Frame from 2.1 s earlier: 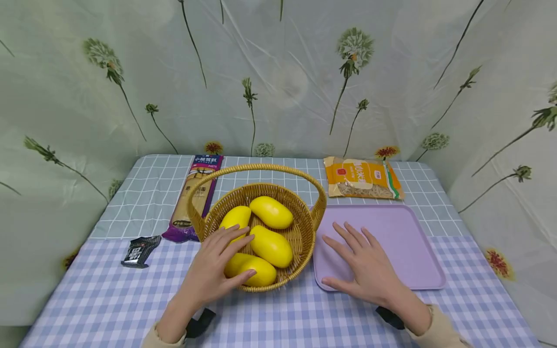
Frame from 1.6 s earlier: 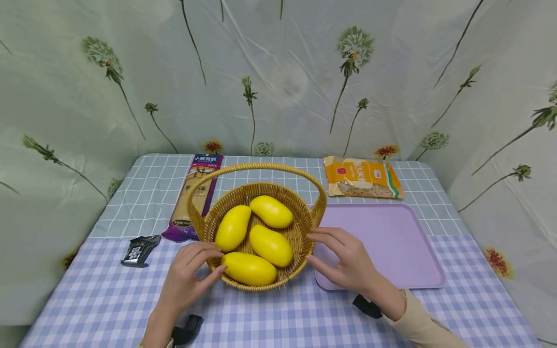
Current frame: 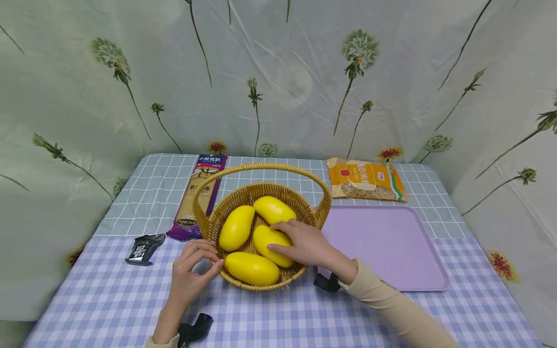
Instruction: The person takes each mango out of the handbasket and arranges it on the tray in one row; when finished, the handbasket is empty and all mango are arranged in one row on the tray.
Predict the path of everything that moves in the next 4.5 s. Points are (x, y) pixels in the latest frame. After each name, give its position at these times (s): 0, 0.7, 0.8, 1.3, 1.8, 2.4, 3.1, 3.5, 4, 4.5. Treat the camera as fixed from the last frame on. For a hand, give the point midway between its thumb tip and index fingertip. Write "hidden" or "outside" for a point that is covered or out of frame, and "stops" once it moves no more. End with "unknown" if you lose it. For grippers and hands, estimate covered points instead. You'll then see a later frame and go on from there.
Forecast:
yellow mango: (273, 246) (271, 245) (271, 245) (272, 244) (271, 238) (277, 233) (300, 235) (322, 237) (339, 240) (342, 242)
right hand: (267, 239) (263, 240) (262, 240) (263, 239) (265, 234) (274, 232) (302, 235) (323, 236) (341, 239) (344, 236)

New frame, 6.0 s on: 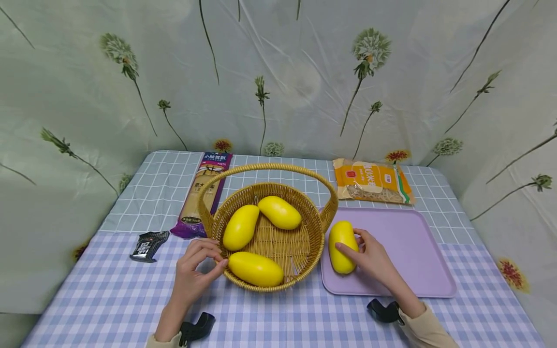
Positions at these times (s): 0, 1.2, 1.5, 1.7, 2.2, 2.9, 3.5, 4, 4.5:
right hand: (344, 238) (348, 237) (349, 237) (347, 238) (320, 241) (265, 247) (253, 257) (249, 261) (247, 263)

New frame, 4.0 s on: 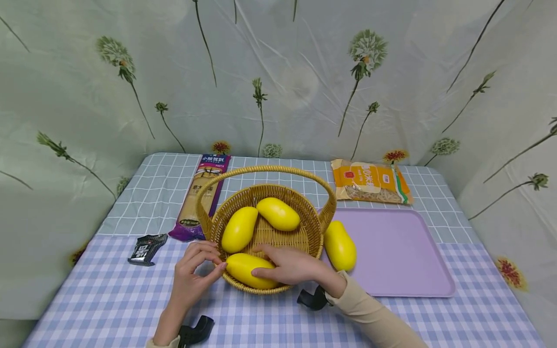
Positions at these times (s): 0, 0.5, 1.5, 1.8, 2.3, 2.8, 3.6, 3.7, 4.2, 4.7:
yellow mango: (252, 271) (252, 270) (255, 270) (258, 267) (264, 258) (287, 248) (333, 249) (339, 249) (364, 240) (376, 234)
right hand: (248, 263) (246, 266) (249, 267) (252, 263) (259, 254) (285, 245) (335, 244) (341, 244) (367, 235) (378, 226)

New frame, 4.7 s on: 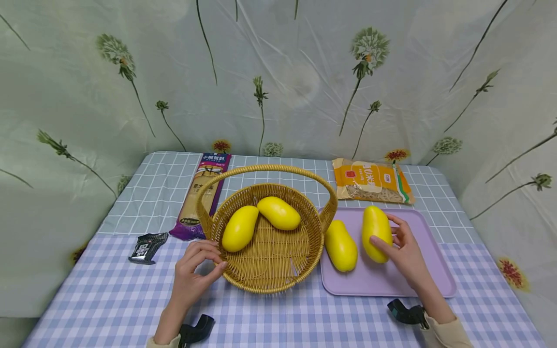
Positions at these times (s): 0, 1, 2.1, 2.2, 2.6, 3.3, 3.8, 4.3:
yellow mango: (377, 234) (373, 241) stops
right hand: (379, 226) (372, 232) (367, 232) (367, 232) (370, 232) (364, 230) (321, 241) (281, 235)

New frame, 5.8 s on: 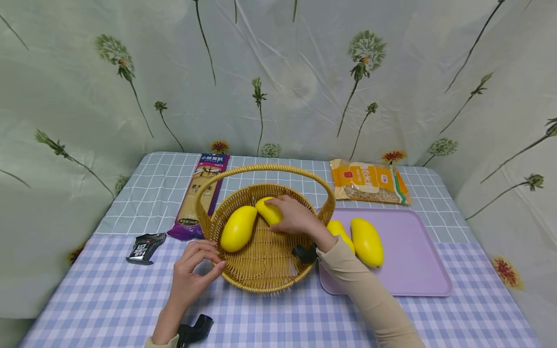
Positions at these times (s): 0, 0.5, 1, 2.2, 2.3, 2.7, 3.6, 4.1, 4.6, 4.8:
yellow mango: (274, 213) (275, 215) (278, 222) (277, 234) (276, 234) (274, 231) (278, 233) (298, 242) (329, 249) (344, 245)
right hand: (264, 216) (264, 214) (265, 220) (265, 230) (264, 229) (262, 226) (270, 228) (293, 241) (326, 247) (345, 242)

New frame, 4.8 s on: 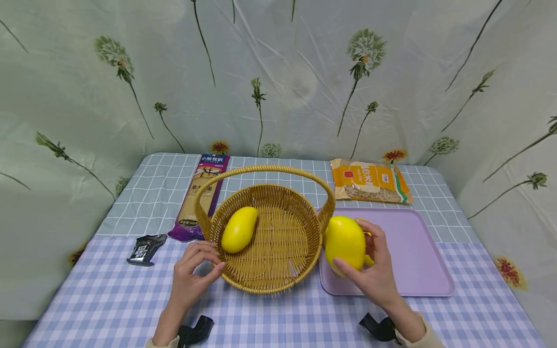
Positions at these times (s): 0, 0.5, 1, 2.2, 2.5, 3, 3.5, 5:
yellow mango: (345, 246) (385, 232) (406, 229) (398, 241) stops
right hand: (346, 242) (388, 229) (411, 226) (403, 236) (401, 236) (402, 236) (403, 236) (371, 237)

